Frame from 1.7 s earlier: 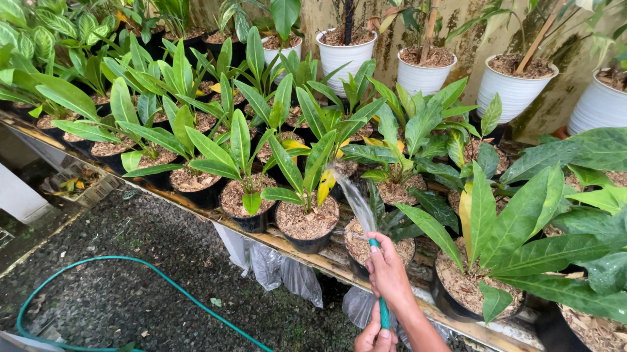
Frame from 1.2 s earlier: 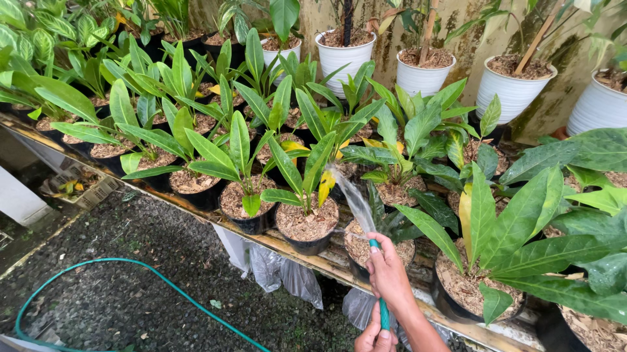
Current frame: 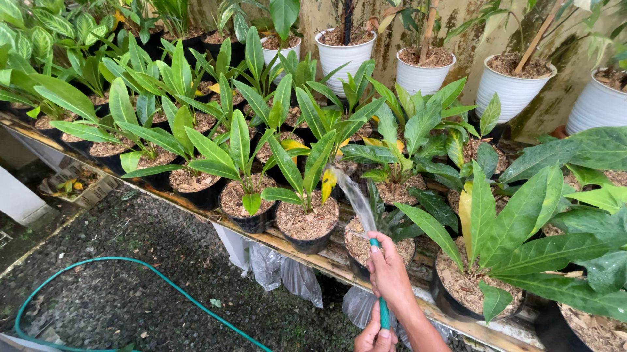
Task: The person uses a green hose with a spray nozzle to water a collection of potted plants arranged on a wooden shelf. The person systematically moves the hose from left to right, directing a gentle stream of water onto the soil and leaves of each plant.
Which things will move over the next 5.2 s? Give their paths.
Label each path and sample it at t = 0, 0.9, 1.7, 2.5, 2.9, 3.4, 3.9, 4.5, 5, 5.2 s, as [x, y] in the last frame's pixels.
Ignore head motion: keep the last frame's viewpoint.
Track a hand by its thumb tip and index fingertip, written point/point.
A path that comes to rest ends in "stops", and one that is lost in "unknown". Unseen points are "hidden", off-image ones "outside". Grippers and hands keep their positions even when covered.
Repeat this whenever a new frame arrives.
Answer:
green garden hose: [383, 309] [383, 310] [380, 313] [362, 315] [362, 315] [362, 312] stops
left hand: [385, 330]/[378, 304] [384, 330]/[377, 304] [384, 333]/[375, 308] [368, 334]/[356, 312] [367, 333]/[356, 310] [369, 330]/[358, 307] stops
right hand: [373, 249]/[367, 236] [372, 251]/[367, 236] [366, 253]/[359, 241] [336, 261]/[332, 251] stops

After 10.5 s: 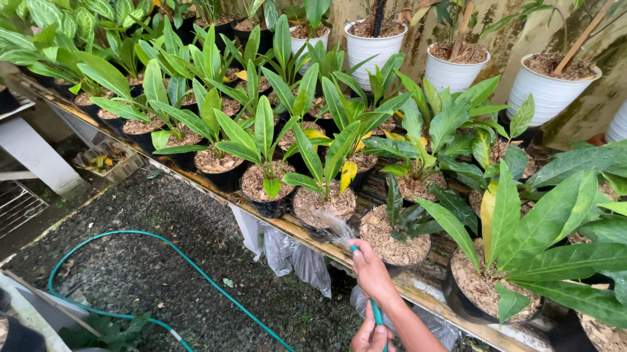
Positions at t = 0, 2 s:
green garden hose: [377, 311] [496, 323]
left hand: [381, 328]/[369, 303] outside
right hand: [356, 253]/[349, 245] [481, 225]/[475, 211]

